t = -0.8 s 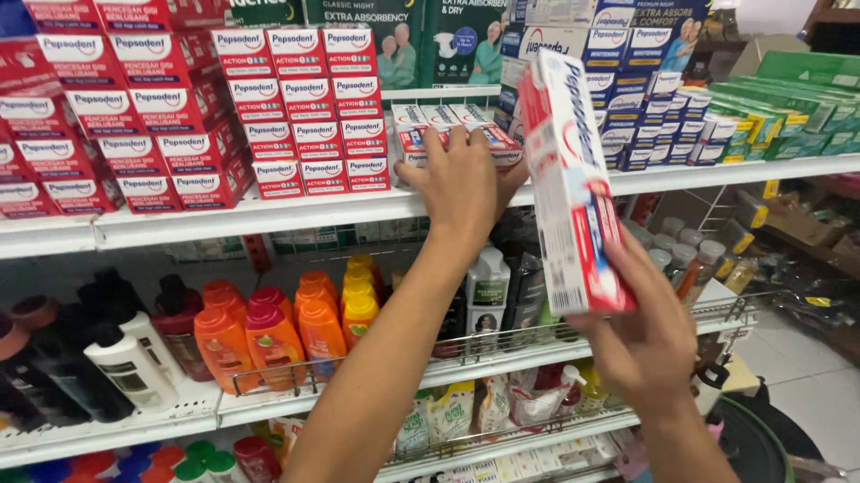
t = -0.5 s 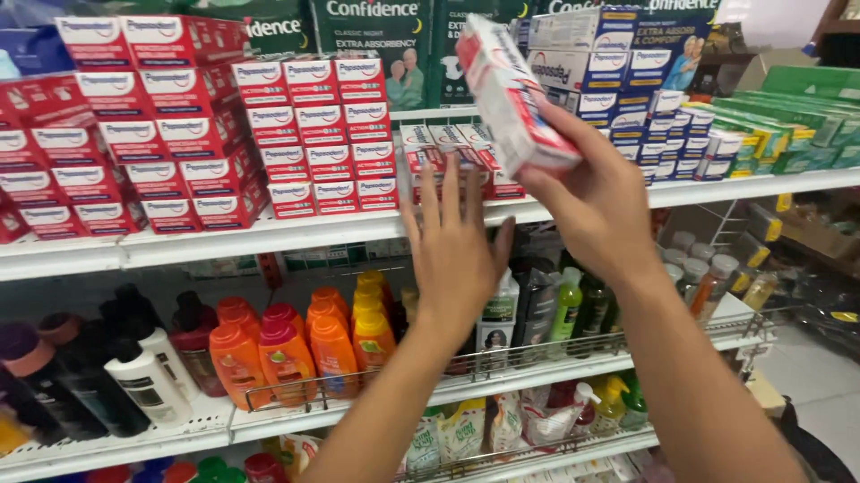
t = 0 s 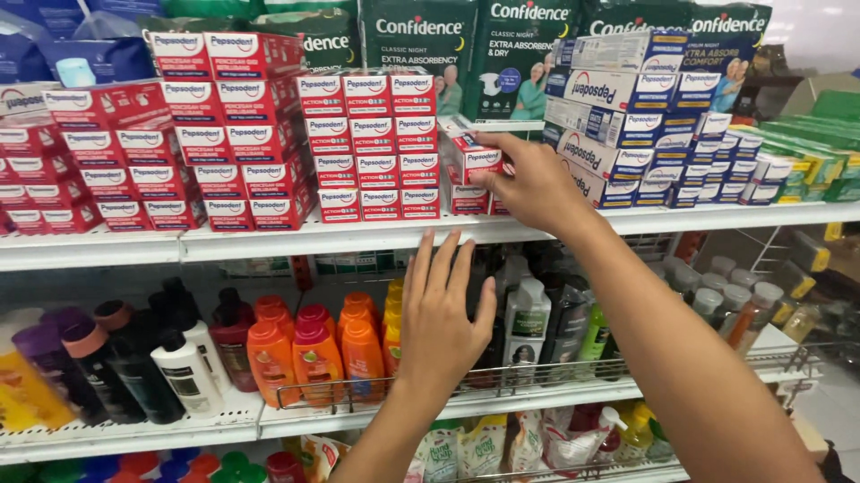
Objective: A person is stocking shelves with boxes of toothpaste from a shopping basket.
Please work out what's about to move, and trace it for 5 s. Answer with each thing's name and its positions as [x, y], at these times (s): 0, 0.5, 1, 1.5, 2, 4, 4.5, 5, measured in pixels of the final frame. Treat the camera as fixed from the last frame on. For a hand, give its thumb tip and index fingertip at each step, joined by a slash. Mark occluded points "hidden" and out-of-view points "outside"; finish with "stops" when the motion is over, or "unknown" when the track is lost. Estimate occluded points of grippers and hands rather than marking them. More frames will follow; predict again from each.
red and white Pepsodent toothpaste box: [468, 149] [466, 152] [465, 152] [484, 171] stops
left hand: [491, 282]/[473, 242] [488, 272]/[472, 232] [482, 275]/[467, 234] [480, 325]/[462, 281] outside outside unknown
right hand: [471, 179]/[477, 138] [465, 181]/[473, 139] [467, 182]/[470, 143] [468, 229]/[495, 169] outside/[330, 482] outside outside outside

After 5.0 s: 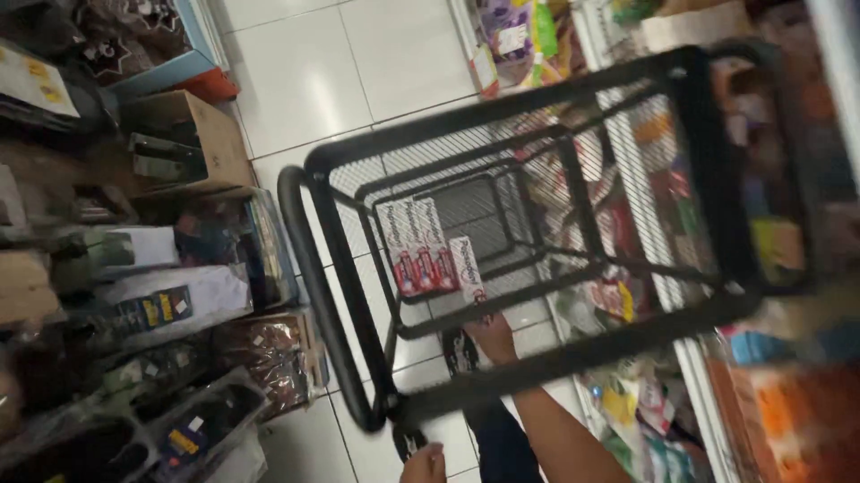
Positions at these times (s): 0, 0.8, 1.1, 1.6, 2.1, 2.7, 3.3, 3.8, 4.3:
red and white Pepsodent toothpaste box: [469, 275] outside outside outside hidden hidden hidden hidden hidden
right hand: [470, 323]/[479, 309] outside outside outside unknown

